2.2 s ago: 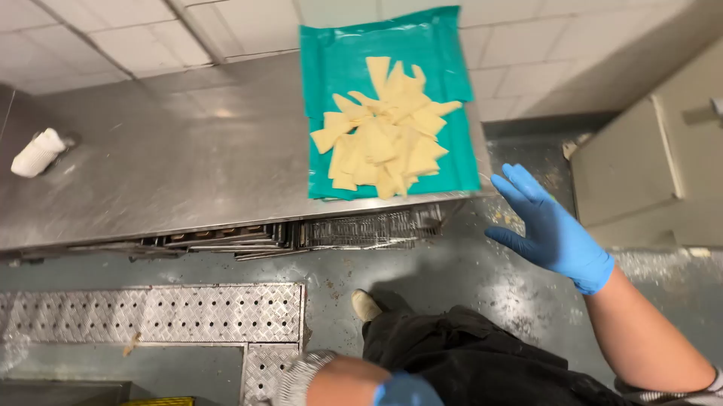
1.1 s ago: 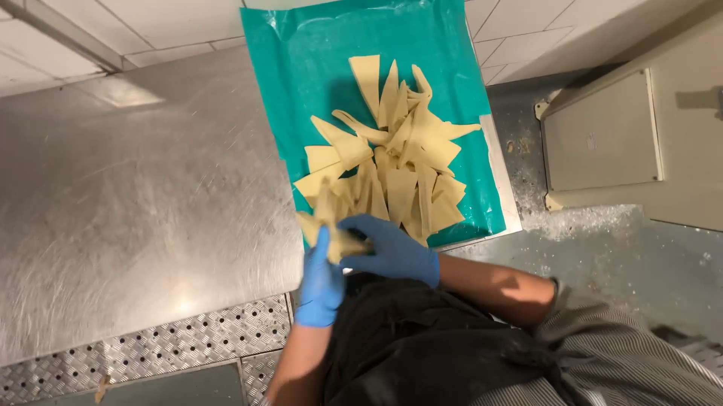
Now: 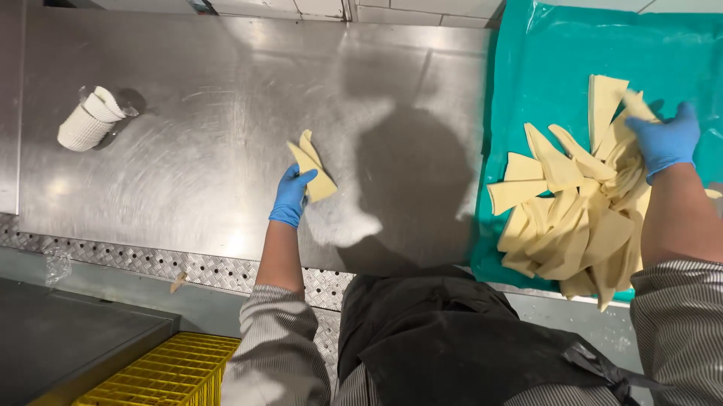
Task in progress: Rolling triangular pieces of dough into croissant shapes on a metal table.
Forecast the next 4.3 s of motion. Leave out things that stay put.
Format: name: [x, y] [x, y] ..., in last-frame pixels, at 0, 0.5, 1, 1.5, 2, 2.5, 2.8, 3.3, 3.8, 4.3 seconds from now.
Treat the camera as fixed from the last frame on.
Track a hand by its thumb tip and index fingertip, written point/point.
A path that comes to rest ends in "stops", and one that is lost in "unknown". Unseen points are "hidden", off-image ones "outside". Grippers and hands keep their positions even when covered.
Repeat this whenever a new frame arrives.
small bunch of dough triangles: [313, 169] [315, 165] [354, 166] [324, 145] [305, 121] [294, 111] [294, 111] [294, 111] hidden hidden
folded bunch of dough triangles: [637, 113] [651, 129] [646, 102] [392, 110] [329, 106] [329, 106] [329, 106] [329, 106] [329, 106] hidden
dough triangle: [514, 195] [514, 195] [514, 195] [514, 195] [514, 195] [514, 195] [540, 133] [461, 98] [294, 120] hidden
left hand: [312, 170]/[310, 159] [309, 166]/[309, 157] [344, 176]/[349, 160] [319, 154]/[318, 132] [309, 139]/[283, 128] [514, 196]/[510, 164] [527, 188]/[521, 152] [432, 126]/[434, 114] [293, 135]/[287, 127] [313, 126]/[314, 125]
right hand: [629, 120]/[670, 97] [632, 146]/[649, 133] [625, 116]/[643, 106] [390, 111]/[380, 99] [359, 135]/[366, 119] [619, 221]/[664, 207] [608, 223]/[653, 210] [603, 215]/[619, 208] [614, 179]/[607, 173] [417, 153]/[416, 143]

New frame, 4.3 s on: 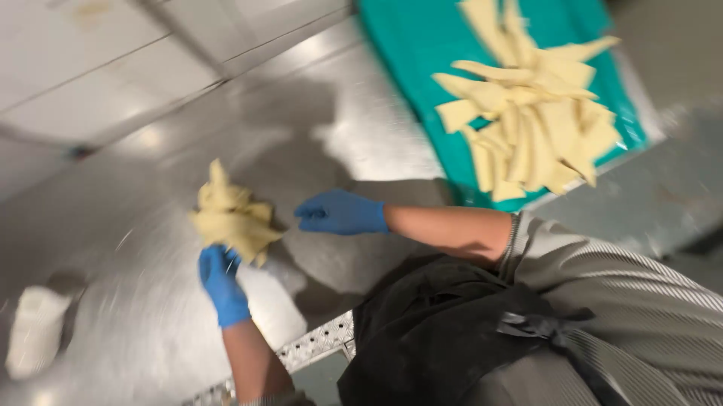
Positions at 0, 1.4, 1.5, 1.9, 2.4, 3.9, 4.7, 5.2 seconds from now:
large bunch of dough triangles: [537, 147] [496, 146] [497, 145] [492, 154] [490, 147] [235, 196] stops
small stack of dough triangles: hidden [525, 65] [525, 65] [525, 65] [525, 65] [525, 65] [556, 55] [532, 76]
left hand: [215, 250]/[216, 247] [460, 165]/[437, 168] [467, 162]/[448, 164] [473, 166]/[460, 167] [499, 169]/[467, 159] [343, 181]/[326, 175] [287, 254]/[259, 241] [354, 233]/[330, 213]
right hand: [308, 223]/[304, 209] [537, 124]/[538, 132] [536, 130]/[534, 135] [540, 137]/[526, 128] [540, 138]/[519, 115] [424, 179]/[421, 164] [531, 51]/[532, 22] [508, 91]/[512, 68]

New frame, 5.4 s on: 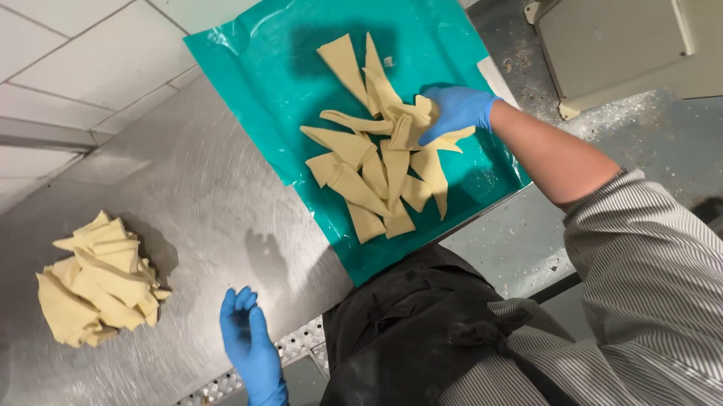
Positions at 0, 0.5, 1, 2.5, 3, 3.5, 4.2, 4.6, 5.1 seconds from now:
small stack of dough triangles: [435, 122] [438, 163] [340, 265] outside [53, 363] hidden hidden hidden hidden
bunch of long dough triangles: [384, 90] [384, 90] [374, 156] [270, 196] [96, 353] hidden hidden hidden hidden
dough triangle: [342, 62] [342, 62] [342, 62] [342, 62] [342, 62] [390, 59] [276, 264] [232, 330] [125, 384]
dough triangle: [357, 122] [357, 122] [357, 122] [357, 122] [357, 122] [357, 122] [357, 122] [342, 144] [70, 400]
left hand: [257, 309]/[233, 290] [380, 221]/[363, 193] [351, 264]/[357, 234] [193, 371]/[192, 352] [121, 302]/[61, 332] [180, 356]/[113, 381] [296, 251]/[296, 230] [267, 303]/[261, 286] [174, 320]/[167, 302]
right hand: [423, 145]/[426, 100] [437, 160]/[425, 132] [403, 175]/[410, 150] [291, 156]/[279, 136] [149, 301]/[132, 277] [397, 43]/[414, 31] [311, 183]/[299, 162] [369, 131]/[365, 123] [266, 367]/[245, 339]

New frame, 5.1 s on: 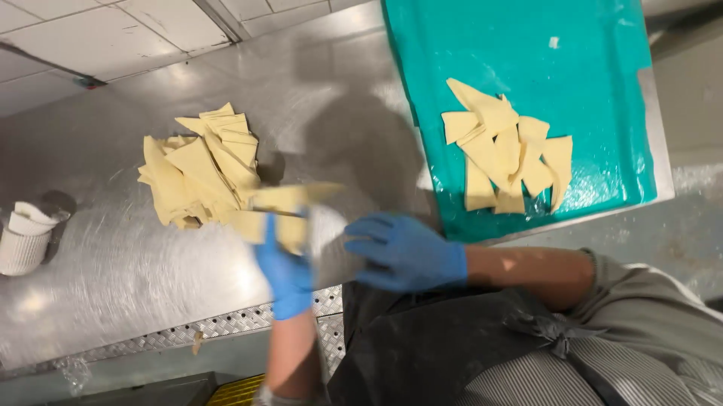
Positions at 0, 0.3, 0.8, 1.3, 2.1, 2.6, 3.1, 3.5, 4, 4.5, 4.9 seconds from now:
dough triangle: [271, 229] [125, 155] hidden hidden hidden hidden hidden hidden hidden hidden hidden
dough triangle: [288, 197] [197, 117] [303, 70] [303, 70] [303, 70] [303, 70] hidden hidden hidden hidden hidden
dough triangle: [480, 104] [480, 104] [507, 86] [346, 187] [184, 156] hidden hidden hidden hidden hidden hidden
dough triangle: [486, 156] [486, 156] [486, 156] [479, 119] [343, 157] [181, 134] hidden hidden hidden hidden hidden
dough triangle: [459, 125] [459, 125] [459, 125] [459, 125] [459, 125] [464, 117] [214, 111] [206, 119] [206, 119] hidden hidden
dough triangle: [559, 164] [559, 164] [559, 164] [559, 164] [559, 164] [559, 164] [552, 155] [537, 165] [387, 165] [190, 130] [206, 119]
small bunch of dough triangles: hidden hidden hidden [553, 109] [553, 109] [553, 109] [553, 109] [553, 109] [529, 113] [498, 129] [495, 146]
left hand: [270, 213]/[262, 197] [208, 157]/[150, 140] [293, 187]/[258, 169] [325, 195]/[326, 184] [319, 171]/[325, 150] [307, 175]/[266, 139] [197, 138]/[184, 124] [304, 152]/[265, 124] [402, 136]/[415, 134] [206, 126]/[152, 106] [417, 159]/[403, 135]
right hand: [362, 274]/[352, 241] [426, 143]/[432, 133] [490, 113]/[505, 97] [433, 147]/[435, 117] [424, 145]/[417, 128] [446, 144]/[450, 128] [534, 120]/[528, 95] [538, 154]/[543, 133] [496, 146]/[505, 136] [507, 118]/[513, 110] [495, 136]/[500, 125]

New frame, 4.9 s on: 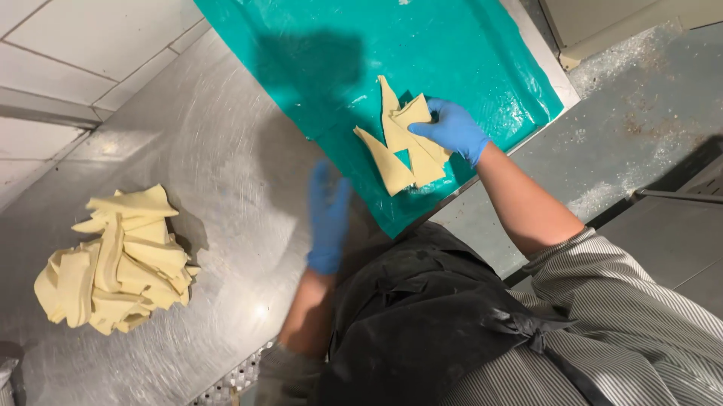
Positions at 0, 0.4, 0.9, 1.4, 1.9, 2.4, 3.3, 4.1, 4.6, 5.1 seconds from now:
small bunch of dough triangles: [416, 135] [401, 143] [408, 141] [306, 163] [170, 206] stops
dough triangle: [387, 165] [375, 168] [377, 179] [286, 332] [281, 346] [192, 328] stops
dough triangle: hidden hidden hidden hidden [337, 147] [367, 136] [246, 308] [287, 302] [307, 265] [241, 271]
dough triangle: hidden hidden hidden hidden hidden hidden [263, 288] [303, 282] [328, 248] [340, 189]
left hand: [344, 185]/[322, 164] [381, 166]/[368, 164] [372, 182]/[355, 169] [277, 361]/[262, 330] [271, 388]/[242, 363] [262, 306]/[234, 296] [313, 287]/[287, 265] [327, 288]/[309, 266] [332, 261]/[314, 236] [248, 260]/[243, 237]
right hand: [410, 128]/[411, 113] [382, 129]/[388, 118] [389, 141]/[384, 122] [267, 198]/[235, 166] [189, 227]/[170, 189] [369, 146]/[367, 134] [314, 295]/[301, 274] [341, 281]/[333, 268] [349, 254]/[349, 239] [374, 163]/[367, 159]

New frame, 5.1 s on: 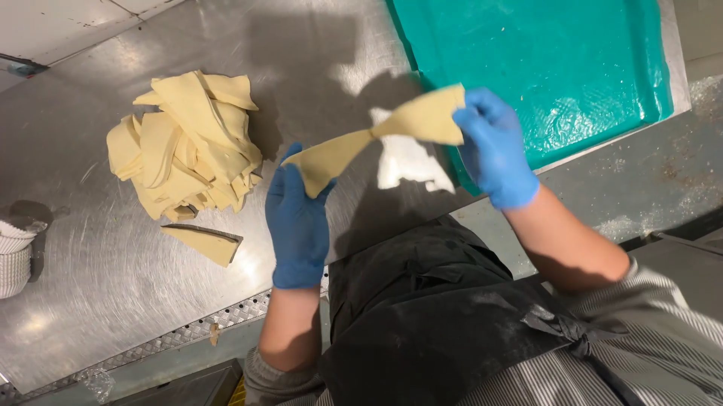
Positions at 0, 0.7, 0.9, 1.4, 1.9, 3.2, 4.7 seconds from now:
dough triangle: [324, 160] [357, 177] [362, 194] [342, 148] [343, 155] [350, 160] [342, 199]
dough triangle: [429, 117] [350, 57] stops
left hand: [302, 172]/[301, 149] [342, 220]/[335, 204] [334, 215]/[319, 202] [405, 226]/[389, 184] [399, 227]/[382, 187] [382, 218]/[369, 192] [333, 220]/[338, 205]
right hand: [457, 110]/[450, 104] [368, 165]/[359, 162] [363, 170]/[356, 168] [322, 112]/[325, 116] [326, 114]/[329, 100] [388, 213]/[375, 186] [381, 188]/[363, 171]

